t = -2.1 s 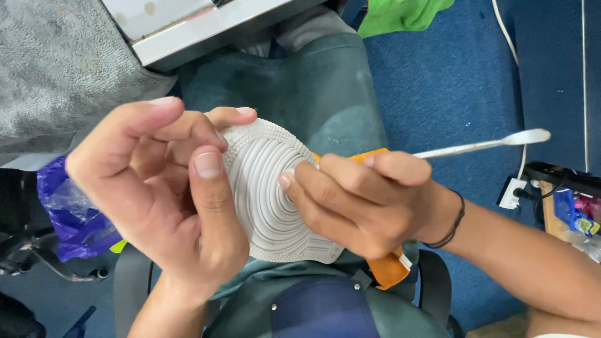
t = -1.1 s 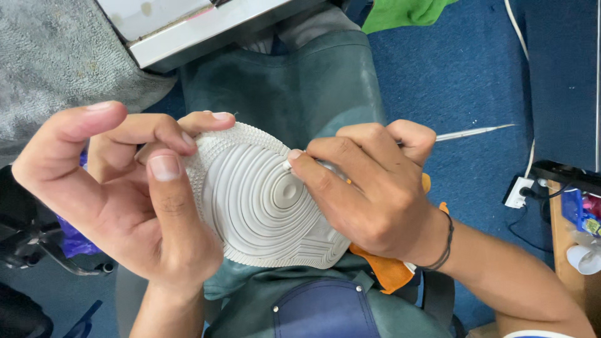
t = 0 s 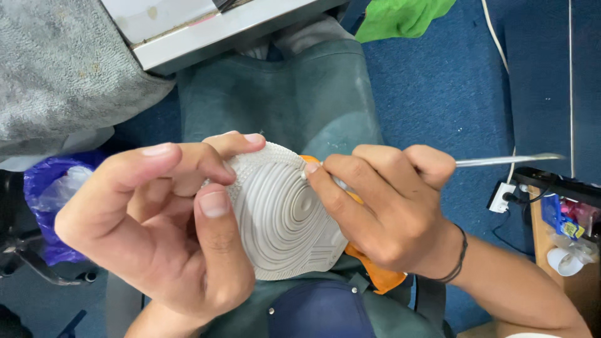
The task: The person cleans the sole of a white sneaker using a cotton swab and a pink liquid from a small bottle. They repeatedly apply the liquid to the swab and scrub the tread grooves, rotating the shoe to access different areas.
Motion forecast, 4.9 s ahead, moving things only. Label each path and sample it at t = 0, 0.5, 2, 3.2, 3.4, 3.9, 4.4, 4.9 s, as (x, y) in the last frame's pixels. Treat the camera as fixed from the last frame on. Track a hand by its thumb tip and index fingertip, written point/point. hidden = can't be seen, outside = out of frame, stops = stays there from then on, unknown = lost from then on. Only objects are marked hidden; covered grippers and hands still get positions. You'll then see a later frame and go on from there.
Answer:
white sneaker: (282, 212) (289, 218) (291, 208) (243, 191) (253, 189) (258, 190) (272, 185) (262, 187)
metal spatula tool with cotton tip: (460, 163) (448, 158) (431, 222) (434, 142) (437, 150) (501, 96) (435, 142) (375, 139)
left hand: (204, 185)/(151, 165) (231, 197)/(184, 168) (245, 181)/(202, 151) (198, 183)/(133, 173) (217, 178)/(180, 161) (206, 175)/(144, 156) (238, 166)/(206, 144) (195, 158)/(132, 142)
right hand: (331, 183)/(313, 169) (328, 179)/(320, 171) (297, 229)/(307, 215) (309, 196)/(296, 183) (305, 173)/(309, 177) (340, 149)/(345, 166) (317, 160)/(323, 172) (366, 132)/(343, 129)

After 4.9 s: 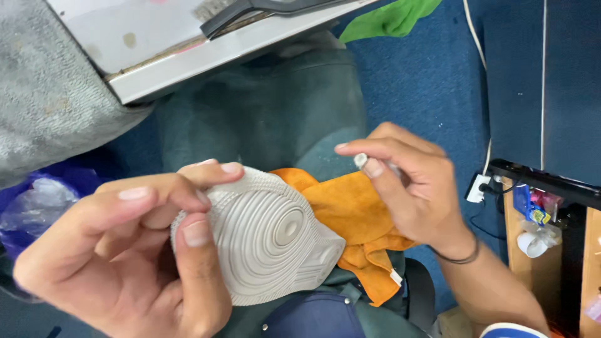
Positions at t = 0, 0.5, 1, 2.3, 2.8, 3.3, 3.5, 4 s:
white sneaker: (265, 238) (277, 232) (274, 231) (286, 246) (286, 243) (286, 238) (295, 246) (285, 241)
metal spatula tool with cotton tip: (376, 164) (366, 163) (345, 151) (547, 168) (456, 172) (442, 214) (457, 169) (445, 170)
left hand: (189, 210)/(115, 207) (231, 193)/(177, 176) (205, 198)/(140, 186) (225, 204)/(188, 189) (218, 207)/(150, 210) (237, 203)/(204, 198) (231, 196)/(200, 189) (216, 206)/(144, 213)
right hand: (367, 159)/(341, 152) (358, 165)/(337, 154) (345, 154)/(323, 146) (366, 123)/(377, 160) (333, 201)/(324, 203) (323, 193)/(320, 202) (383, 169)/(363, 187) (319, 198)/(318, 199)

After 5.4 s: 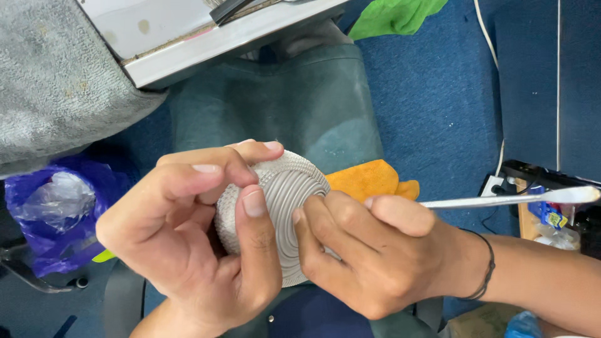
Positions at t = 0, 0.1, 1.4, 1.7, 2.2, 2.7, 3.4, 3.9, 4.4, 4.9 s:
white sneaker: (286, 207) (285, 207) (167, 166) (122, 166) (135, 185) (146, 176) (166, 161) (182, 168) (193, 169) (195, 171)
metal spatula tool with cotton tip: (441, 204) (423, 217) (353, 136) (340, 137) (331, 142) (318, 141) (334, 101) (343, 125) (366, 98) (330, 153)
left hand: (245, 186)/(211, 178) (227, 177)/(184, 165) (107, 116)/(68, 102) (39, 130)/(67, 97) (55, 134)/(77, 119) (41, 125)/(62, 119) (90, 147)/(106, 140) (101, 178)/(115, 171) (105, 175)/(119, 168) (108, 163)/(120, 156)
right hand: (301, 240)/(308, 226) (294, 257)/(310, 249) (338, 126)/(332, 122) (326, 127)/(320, 123) (314, 136)/(319, 128) (300, 136)/(302, 130) (269, 176)/(269, 177) (270, 193)/(269, 189) (292, 156)/(283, 165) (241, 219)/(241, 220)

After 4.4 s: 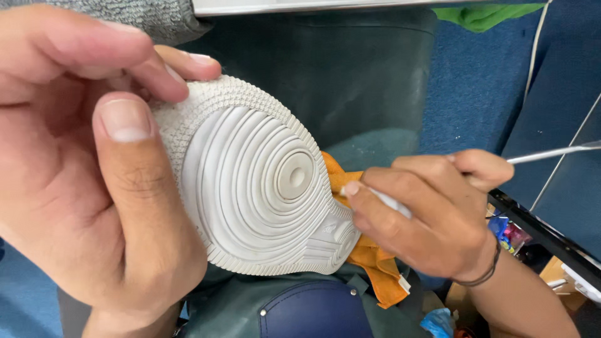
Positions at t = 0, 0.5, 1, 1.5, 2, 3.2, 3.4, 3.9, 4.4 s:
white sneaker: (258, 183) (267, 195) (266, 206) (261, 219) (278, 213) (283, 183) (288, 188) (285, 191) (278, 190)
metal spatula tool with cotton tip: (515, 161) (461, 231) (459, 243) (525, 198) (479, 222) (464, 218) (458, 226) (543, 204) (468, 202)
left hand: (133, 172)/(151, 157) (146, 161)/(159, 143) (120, 168)/(136, 149) (145, 183)/(154, 165) (145, 199)/(154, 180) (161, 128)/(163, 113) (160, 112)/(162, 99) (153, 84)/(165, 69) (141, 92)/(154, 77)
right hand: (369, 182)/(355, 190) (304, 264)/(299, 260) (321, 234)/(339, 235) (387, 224)/(368, 222) (353, 240)/(353, 241) (332, 232)/(331, 234) (334, 228)/(339, 234) (407, 179)/(389, 189) (353, 208)/(341, 216)

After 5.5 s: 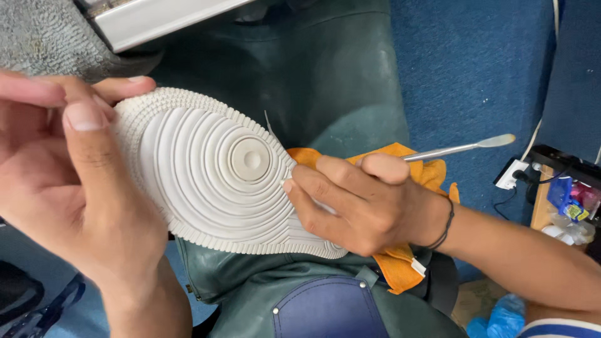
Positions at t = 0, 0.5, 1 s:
metal spatula tool with cotton tip: (413, 158) (469, 98) (426, 121)
left hand: (73, 101)/(75, 94) (75, 85)/(71, 83) (68, 95)/(60, 94)
right hand: (300, 190)/(296, 189) (333, 104)/(324, 119) (311, 163)/(299, 170)

